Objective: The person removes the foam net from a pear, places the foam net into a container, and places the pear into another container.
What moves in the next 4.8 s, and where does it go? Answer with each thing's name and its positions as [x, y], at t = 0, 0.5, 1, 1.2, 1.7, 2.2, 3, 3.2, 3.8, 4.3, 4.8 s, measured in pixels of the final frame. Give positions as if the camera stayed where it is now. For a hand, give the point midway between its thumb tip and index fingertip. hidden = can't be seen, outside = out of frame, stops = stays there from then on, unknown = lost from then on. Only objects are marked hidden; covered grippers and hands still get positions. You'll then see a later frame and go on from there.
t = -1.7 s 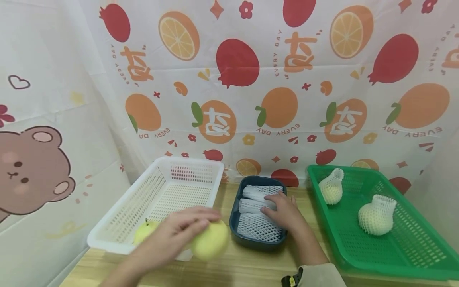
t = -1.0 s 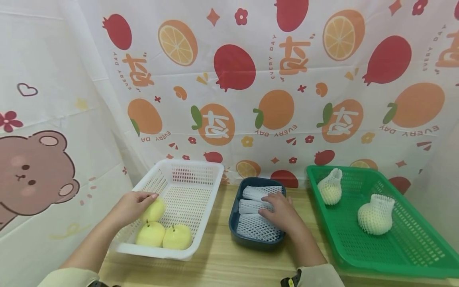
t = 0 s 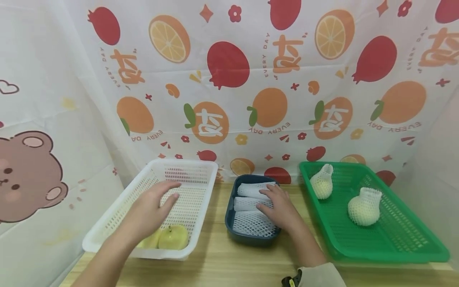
yellow pear: [364, 211] [364, 211] [364, 211] [364, 211] [361, 210] [363, 208] [295, 260] [272, 275] [256, 277] [257, 274] [251, 270]
white foam net: [366, 206] [366, 206] [366, 206] [366, 206] [363, 206] [364, 204] [297, 254] [272, 269] [257, 271] [258, 267] [252, 264]
left hand: [168, 191] [264, 233] [327, 249] [329, 253] [329, 254] [324, 250] [258, 254] [252, 256] [242, 263] [243, 259] [239, 249]
right hand: [246, 200] [265, 200] [338, 186] [357, 187] [351, 196] [354, 196] [285, 237] [258, 256] [245, 266] [248, 260] [249, 251]

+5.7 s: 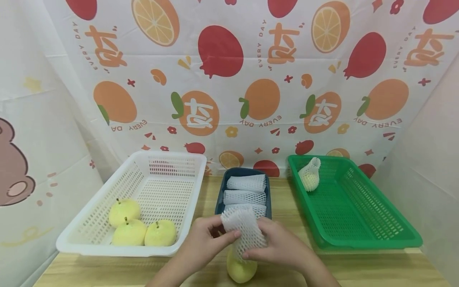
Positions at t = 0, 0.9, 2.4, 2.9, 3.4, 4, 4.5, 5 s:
yellow pear: [242, 267] [244, 260] [167, 211] [165, 211] stops
white foam net: [243, 230] [246, 201] [244, 204] stops
yellow pear: [309, 180] [309, 180] [309, 180] [309, 180] [309, 180] [310, 184] [312, 187] [341, 208]
white foam net: [310, 173] [310, 173] [310, 173] [310, 173] [310, 175] [310, 180] [318, 168] [325, 177]
left hand: [228, 232] [241, 248] [157, 205] [182, 200] [240, 241] [238, 243] [236, 239] [238, 235]
right hand: [229, 242] [245, 189] [238, 203] [291, 156] [300, 168] [303, 174] [313, 160] [324, 165]

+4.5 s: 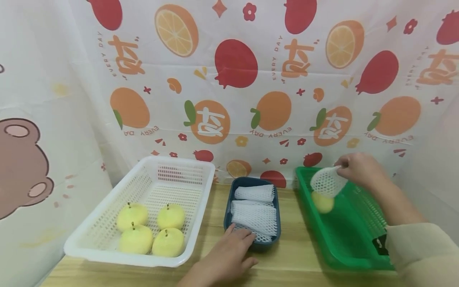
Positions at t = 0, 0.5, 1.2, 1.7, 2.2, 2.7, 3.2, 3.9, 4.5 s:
yellow pear: [323, 201] [353, 224] [353, 224] [358, 237] [353, 229] [326, 223] [270, 265] [262, 277] [255, 277]
white foam net: [328, 181] [334, 190] [365, 234] [374, 242] [372, 241] [344, 245] [277, 279] [279, 272] [252, 241]
left hand: [245, 249] [247, 245] [246, 245] [245, 248] [246, 247] [259, 239] [263, 251] [254, 263] [259, 265]
right hand: [323, 173] [334, 178] [339, 208] [341, 232] [334, 226] [300, 223] [243, 268] [255, 265] [232, 254]

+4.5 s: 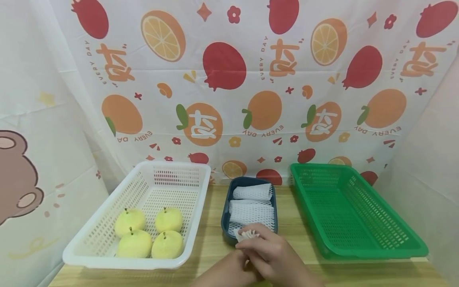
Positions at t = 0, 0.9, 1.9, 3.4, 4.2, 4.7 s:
yellow pear: [253, 273] [243, 273] [252, 264] [254, 262] [253, 270] [257, 271]
white foam net: [248, 238] [255, 243] [245, 213] [246, 216] [251, 215] [251, 215]
left hand: [256, 262] [245, 248] [246, 265] [249, 267] [250, 265] [251, 275]
right hand: [228, 252] [242, 244] [237, 197] [237, 224] [238, 258] [241, 262]

